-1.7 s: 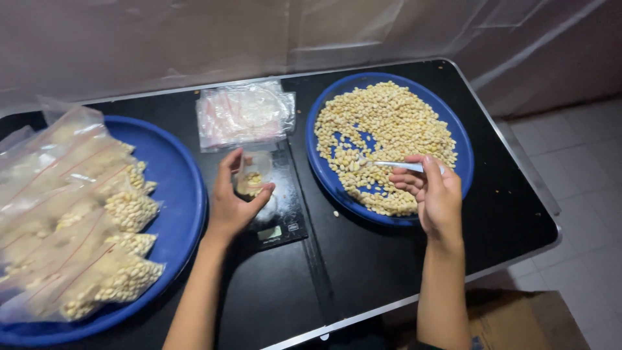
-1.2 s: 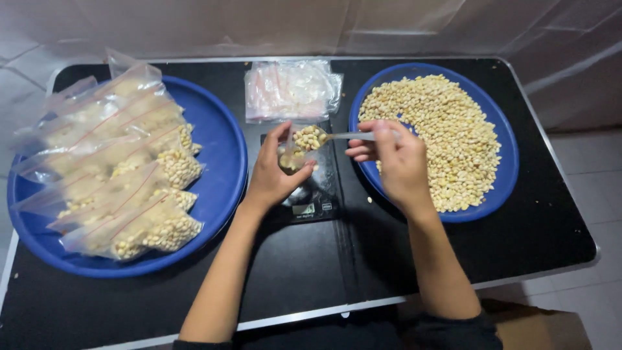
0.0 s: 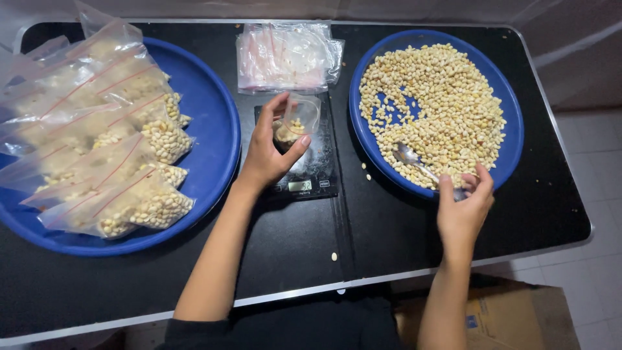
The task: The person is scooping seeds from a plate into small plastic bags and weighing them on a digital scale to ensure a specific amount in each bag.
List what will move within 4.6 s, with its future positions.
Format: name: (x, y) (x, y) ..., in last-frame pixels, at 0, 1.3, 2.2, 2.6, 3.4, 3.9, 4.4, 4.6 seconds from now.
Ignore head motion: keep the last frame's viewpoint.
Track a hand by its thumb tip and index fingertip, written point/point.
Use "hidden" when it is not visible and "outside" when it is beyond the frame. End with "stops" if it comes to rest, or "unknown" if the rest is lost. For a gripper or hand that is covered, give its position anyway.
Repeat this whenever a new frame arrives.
metal spoon: (428, 172) (434, 180) (434, 180) (434, 180) (424, 165) (429, 161) (461, 145) (486, 141)
right hand: (445, 179)/(479, 167) (366, 184)/(362, 165) (358, 153)/(354, 144) (301, 114)/(296, 104) (437, 178)/(441, 175) (435, 171)/(436, 166) (469, 158)/(468, 155) (491, 156)/(490, 152)

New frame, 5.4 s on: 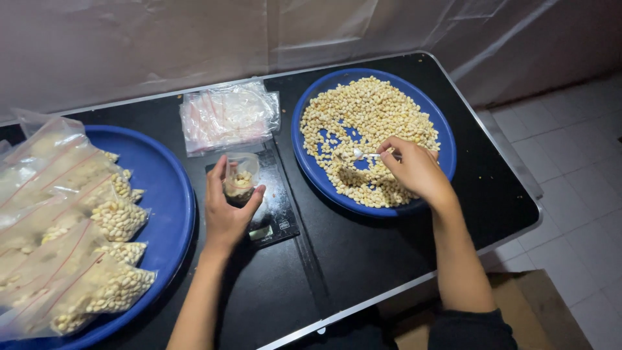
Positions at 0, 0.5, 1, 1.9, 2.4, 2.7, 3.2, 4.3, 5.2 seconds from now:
metal spoon: (375, 156) (306, 148) (233, 175) (386, 165) (359, 168) (362, 164) (346, 151) (247, 159) (264, 157)
left hand: (262, 189)/(223, 157) (261, 188)/(224, 157) (252, 189)/(221, 155) (234, 192)/(226, 157) (241, 191)/(226, 154) (241, 190)/(226, 155) (237, 189)/(225, 155) (231, 188)/(221, 154) (230, 188)/(220, 155)
right hand: (382, 157)/(380, 157) (329, 141)/(325, 137) (267, 161)/(262, 165) (405, 155)/(408, 160) (369, 165)/(370, 163) (370, 159)/(371, 157) (356, 146)/(359, 143) (281, 147)/(281, 142) (294, 141)/(295, 139)

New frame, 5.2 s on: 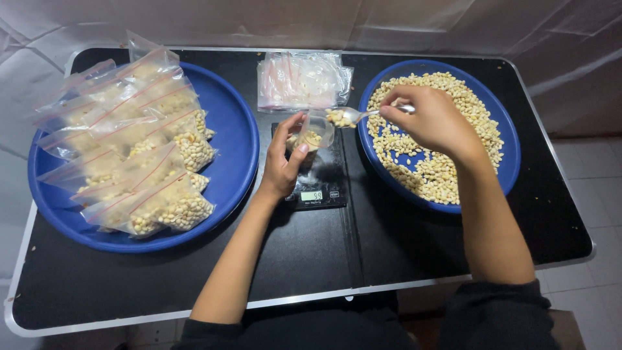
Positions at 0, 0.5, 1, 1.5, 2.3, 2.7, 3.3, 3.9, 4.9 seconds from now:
metal spoon: (367, 114) (433, 117) (438, 142) (420, 169) (415, 165) (413, 165) (418, 154) (377, 126) (333, 133)
left hand: (306, 144)/(301, 112) (305, 145)/(302, 114) (304, 144)/(302, 114) (304, 140)/(299, 111) (303, 139)/(299, 111) (303, 139)/(299, 112) (301, 139)/(295, 112) (291, 139)/(295, 115) (308, 157)/(292, 110)
right hand: (381, 111)/(380, 110) (444, 115)/(444, 122) (450, 138)/(451, 145) (430, 168)/(433, 169) (427, 177)/(427, 175) (424, 175)/(426, 173) (425, 168)/(431, 169) (393, 138)/(391, 131) (343, 131)/(348, 131)

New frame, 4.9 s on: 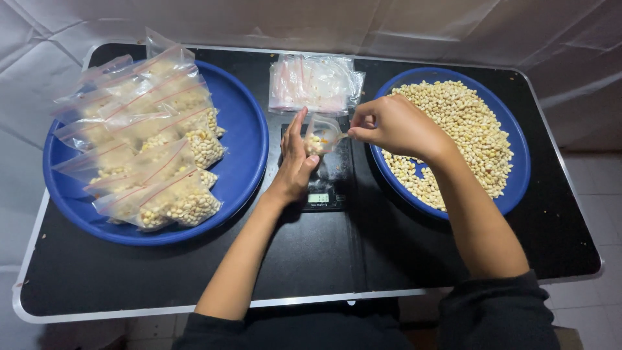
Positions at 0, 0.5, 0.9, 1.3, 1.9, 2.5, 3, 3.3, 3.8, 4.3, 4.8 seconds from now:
metal spoon: (343, 136) (345, 137) (360, 130) (372, 126) (448, 131) (356, 131) (334, 139) (333, 141) (348, 133) (429, 118) (438, 151)
left hand: (317, 159)/(303, 112) (315, 156)/(301, 110) (301, 148)/(293, 106) (308, 148)/(297, 108) (311, 150)/(300, 111) (308, 154)/(292, 110) (310, 154)/(289, 113) (310, 152)/(288, 112) (301, 150)/(279, 108) (290, 148)/(272, 108) (307, 144)/(284, 109)
right hand: (354, 135)/(358, 135) (354, 135)/(357, 135) (374, 130)/(375, 128) (385, 128)/(385, 127) (461, 136)/(461, 137) (367, 132)/(375, 132) (342, 137)/(349, 138) (339, 141)/(346, 142) (364, 128)/(367, 130) (442, 119)/(444, 127) (444, 154)/(447, 154)

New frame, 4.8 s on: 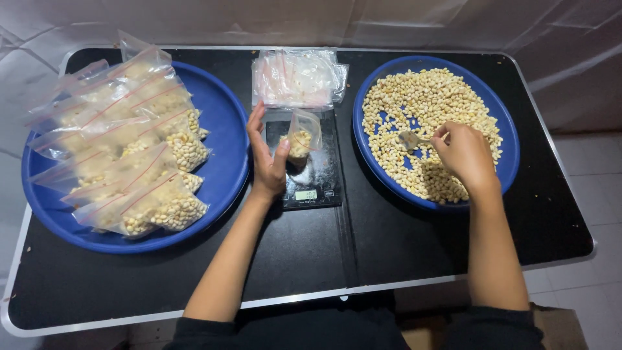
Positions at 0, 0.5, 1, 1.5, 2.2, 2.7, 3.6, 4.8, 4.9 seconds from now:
metal spoon: (426, 141) (414, 162) (421, 170) stops
small zip bag of seeds: (300, 138) (299, 142) (298, 142) (297, 144) (304, 163) (309, 173) (312, 172) (322, 171) (321, 172)
left hand: (289, 142)/(263, 106) (278, 122)/(285, 114) (288, 113)/(292, 107) (293, 117)/(295, 110) (282, 147)/(283, 148) (312, 169)/(319, 150) (313, 165)/(323, 138) (307, 161)/(305, 157) (306, 165)/(304, 163)
right hand: (431, 144)/(434, 143) (415, 175)/(419, 171) (323, 163)/(329, 151) (310, 157)/(317, 148) (332, 144)/(332, 146) (324, 161)/(327, 160) (323, 163)/(326, 166) (337, 155)/(340, 159) (338, 155)/(339, 159)

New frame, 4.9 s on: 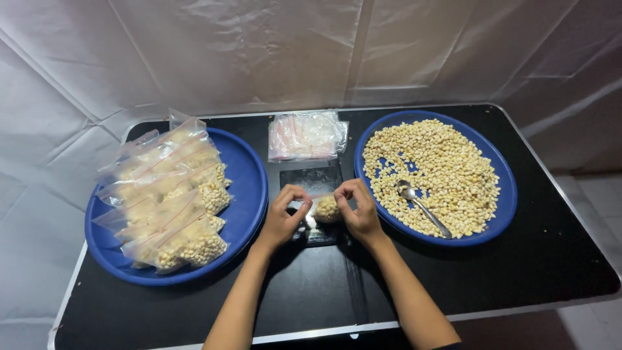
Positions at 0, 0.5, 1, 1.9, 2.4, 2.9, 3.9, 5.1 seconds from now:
small zip bag of seeds: (324, 208) (318, 210) (313, 218) (311, 211) (312, 210) (295, 203) (79, 190) (93, 191)
left hand: (310, 203)/(308, 200) (301, 201)/(298, 203) (313, 211)/(310, 208) (294, 203)/(291, 202) (299, 202)/(297, 201) (283, 193)/(284, 193) (46, 194)/(49, 198) (288, 129)/(281, 129)
right hand: (337, 193)/(338, 196) (335, 194)/(338, 197) (318, 207)/(322, 207) (334, 196)/(335, 197) (332, 195)/(332, 194) (337, 195)/(334, 192) (346, 187)/(346, 187) (340, 189)/(339, 186)

